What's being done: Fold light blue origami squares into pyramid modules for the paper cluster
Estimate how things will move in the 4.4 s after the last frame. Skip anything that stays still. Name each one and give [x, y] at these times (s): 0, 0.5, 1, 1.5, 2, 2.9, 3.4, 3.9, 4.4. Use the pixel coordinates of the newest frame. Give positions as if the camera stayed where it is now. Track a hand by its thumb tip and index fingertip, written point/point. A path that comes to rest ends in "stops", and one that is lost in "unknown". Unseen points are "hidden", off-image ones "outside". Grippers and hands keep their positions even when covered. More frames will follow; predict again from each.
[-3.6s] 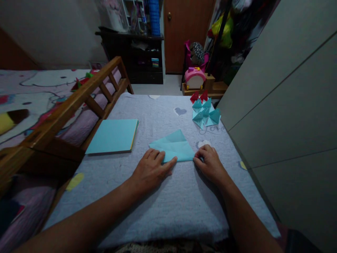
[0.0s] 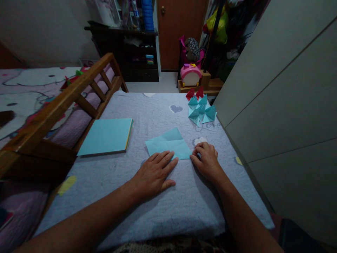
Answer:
right hand: [192, 155]/[193, 157] [194, 157]/[193, 158] [198, 157]/[195, 156] [183, 176]/[184, 159] [187, 174]/[187, 158] [194, 173]/[194, 156] [190, 176]/[190, 160] [197, 159]/[192, 156] [194, 156]/[193, 156]

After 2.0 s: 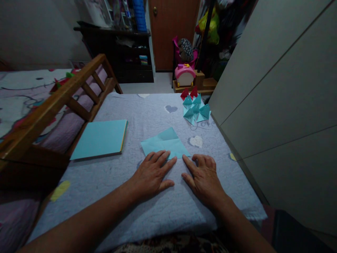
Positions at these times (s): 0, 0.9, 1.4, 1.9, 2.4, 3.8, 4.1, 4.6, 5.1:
left hand: [172, 183]/[176, 160] [173, 182]/[176, 160] [173, 182]/[176, 160] [173, 181]/[176, 161] [174, 182]/[177, 160] [175, 183]/[177, 161] [173, 183]/[174, 160] [166, 183]/[168, 156] [156, 185]/[159, 161]
right hand: [183, 173]/[183, 157] [190, 171]/[190, 155] [186, 174]/[186, 158] [193, 157]/[188, 155] [190, 154]/[189, 155] [185, 159]/[174, 154] [177, 163]/[169, 159] [178, 162]/[172, 163] [167, 170]/[161, 158]

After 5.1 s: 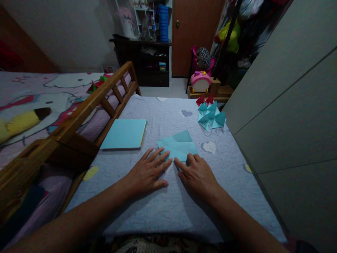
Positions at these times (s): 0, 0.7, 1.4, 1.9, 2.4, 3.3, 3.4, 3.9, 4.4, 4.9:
light blue origami paper square: [180, 146] [179, 147] [180, 148] [183, 147] [183, 147] [178, 155] [178, 155] [178, 155] [176, 153] [175, 151]
left hand: [168, 184]/[172, 161] [163, 178]/[165, 164] [162, 176]/[165, 164] [169, 164]/[174, 156] [181, 162]/[184, 154] [165, 156]/[167, 158] [165, 158]/[168, 160] [167, 169]/[168, 171] [168, 171]/[170, 168] [161, 168]/[164, 167]
right hand: [179, 171]/[174, 159] [177, 180]/[177, 161] [203, 170]/[204, 168] [192, 162]/[192, 161] [191, 162]/[189, 161] [195, 164]/[189, 162] [194, 163]/[190, 162] [195, 164]/[189, 159] [195, 161]/[192, 162] [195, 164]/[191, 160]

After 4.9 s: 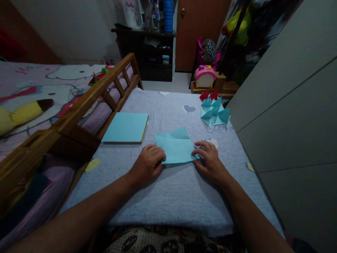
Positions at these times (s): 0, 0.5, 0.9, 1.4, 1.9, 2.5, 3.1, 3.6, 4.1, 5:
left hand: [162, 162]/[164, 162] [167, 157]/[160, 160] [166, 152]/[160, 156] [173, 163]/[176, 162] [172, 162]/[177, 156] [164, 159]/[169, 163] [166, 160]/[169, 163] [165, 158]/[169, 162] [163, 158]/[167, 163] [159, 158]/[166, 158]
right hand: [196, 160]/[192, 156] [195, 158]/[194, 159] [195, 157]/[194, 159] [195, 158]/[195, 159] [196, 158]/[195, 159] [197, 158]/[192, 154] [200, 161]/[194, 144] [200, 161]/[191, 147] [199, 164]/[189, 150] [198, 160]/[191, 158]

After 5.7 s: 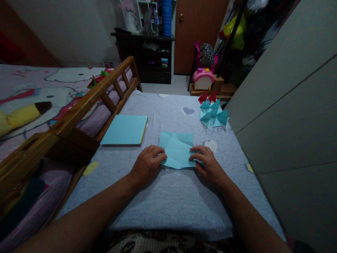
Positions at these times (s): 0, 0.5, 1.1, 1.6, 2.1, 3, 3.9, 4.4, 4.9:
left hand: [158, 159]/[166, 160] [165, 161]/[166, 164] [163, 164]/[166, 164] [165, 168]/[165, 168] [160, 159]/[165, 162] [156, 161]/[163, 161] [166, 166]/[163, 169] [162, 162]/[161, 166] [161, 162]/[159, 165]
right hand: [197, 163]/[189, 161] [200, 171]/[187, 157] [190, 168]/[187, 160] [190, 168]/[187, 162] [195, 166]/[187, 160] [195, 165]/[188, 161] [188, 164]/[186, 167] [188, 165]/[186, 168] [189, 163]/[188, 165]

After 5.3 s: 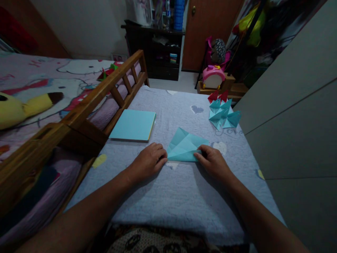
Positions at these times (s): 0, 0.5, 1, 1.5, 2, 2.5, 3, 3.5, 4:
left hand: [166, 158]/[164, 161] [163, 160]/[161, 161] [180, 179]/[185, 164] [184, 195]/[183, 166] [180, 193]/[183, 169] [166, 160]/[167, 161] [164, 152]/[165, 153] [163, 150]/[163, 152] [176, 167]/[181, 160]
right hand: [196, 154]/[198, 159] [194, 154]/[195, 153] [194, 153]/[194, 147] [198, 152]/[197, 146] [198, 151]/[197, 146] [198, 153]/[196, 146] [197, 155]/[194, 145] [198, 154]/[190, 154] [197, 155]/[189, 153]

